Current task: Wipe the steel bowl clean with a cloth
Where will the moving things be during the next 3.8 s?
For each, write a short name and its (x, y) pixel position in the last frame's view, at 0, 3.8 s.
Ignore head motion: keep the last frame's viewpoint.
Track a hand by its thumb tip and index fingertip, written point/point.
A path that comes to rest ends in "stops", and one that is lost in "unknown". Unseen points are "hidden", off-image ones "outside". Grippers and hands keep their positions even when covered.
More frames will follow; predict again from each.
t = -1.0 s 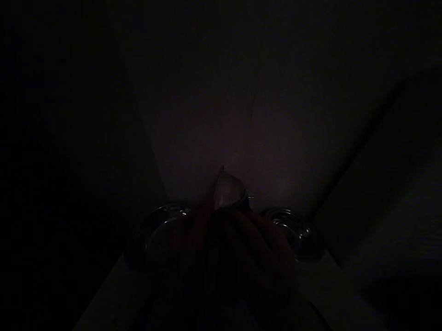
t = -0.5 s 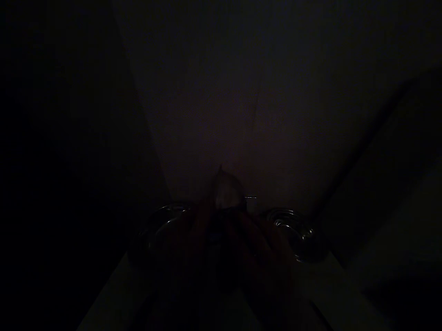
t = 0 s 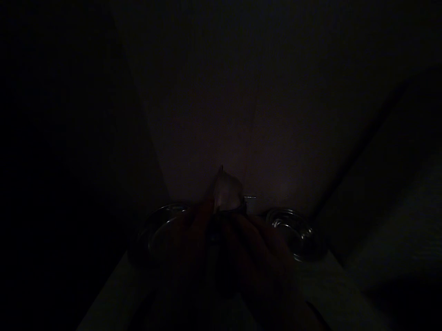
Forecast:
left hand: (210, 198)/(218, 214) (207, 210)/(211, 213)

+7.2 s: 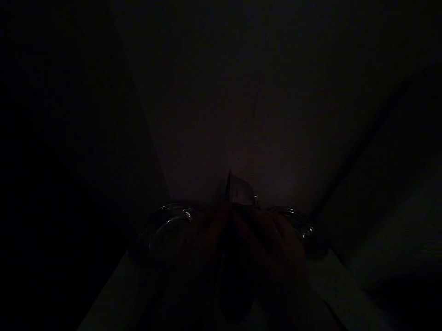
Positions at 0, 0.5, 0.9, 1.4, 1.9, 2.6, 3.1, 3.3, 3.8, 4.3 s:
small steel bowl: (236, 200) (237, 201) (240, 201) (244, 201) (247, 201) (244, 201) (246, 202) (240, 201) stops
left hand: (228, 202)/(233, 208) (220, 200)/(218, 204) (224, 201)/(227, 198) (229, 205)/(233, 205) (234, 208)/(234, 209) (228, 204)/(229, 208) (231, 205)/(234, 207) (222, 202)/(226, 204) (222, 205)/(222, 211) unknown
right hand: (244, 233)/(231, 213) (241, 236)/(228, 218) (244, 234)/(229, 217) (250, 228)/(238, 208) (253, 224)/(243, 204) (249, 230)/(237, 212) (251, 227)/(241, 207) (244, 234)/(231, 217) (246, 233)/(234, 215) (248, 229)/(240, 211)

